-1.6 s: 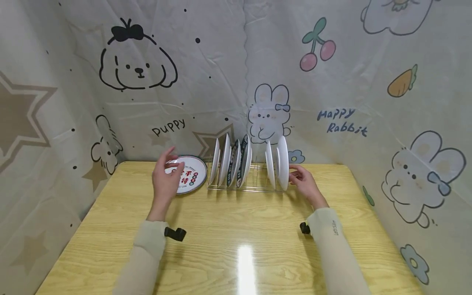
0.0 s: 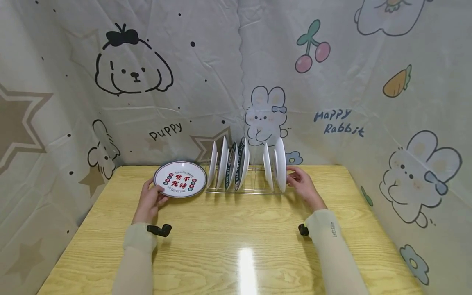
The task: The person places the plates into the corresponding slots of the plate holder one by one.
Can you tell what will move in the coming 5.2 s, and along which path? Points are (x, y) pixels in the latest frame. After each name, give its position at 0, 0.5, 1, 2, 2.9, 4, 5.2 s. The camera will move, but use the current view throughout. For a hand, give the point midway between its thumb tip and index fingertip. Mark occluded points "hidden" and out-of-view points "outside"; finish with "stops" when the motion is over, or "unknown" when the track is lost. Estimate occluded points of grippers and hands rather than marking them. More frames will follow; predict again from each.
white plate with red Chinese characters and dark rim: (181, 179) (173, 179) (165, 174) (184, 151) (246, 147) (255, 153) (260, 161)
left hand: (160, 182) (154, 177) (148, 171) (165, 156) (235, 153) (255, 161) (266, 170)

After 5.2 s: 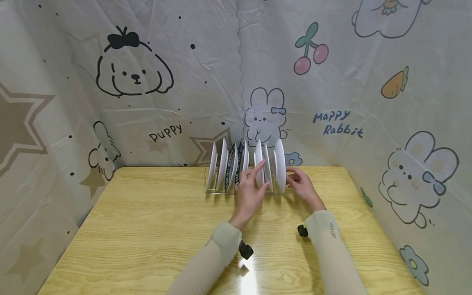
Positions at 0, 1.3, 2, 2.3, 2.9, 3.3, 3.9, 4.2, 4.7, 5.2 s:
white plate with red Chinese characters and dark rim: (260, 162) (257, 161) (258, 166) (258, 166) (258, 166) (258, 166) (258, 166) (258, 166) (256, 171) (223, 183)
wire plate rack with plates: (244, 178) (244, 178) (244, 178) (244, 178) (244, 178) (244, 178) (244, 178) (244, 178) (242, 182) (221, 197)
left hand: (265, 170) (263, 171) (202, 187) (154, 178) (138, 180) (140, 191) (143, 198) (178, 185) (204, 186) (211, 207)
right hand: (284, 173) (284, 173) (297, 179) (314, 179) (321, 177) (318, 188) (317, 192) (297, 176) (278, 189) (267, 203)

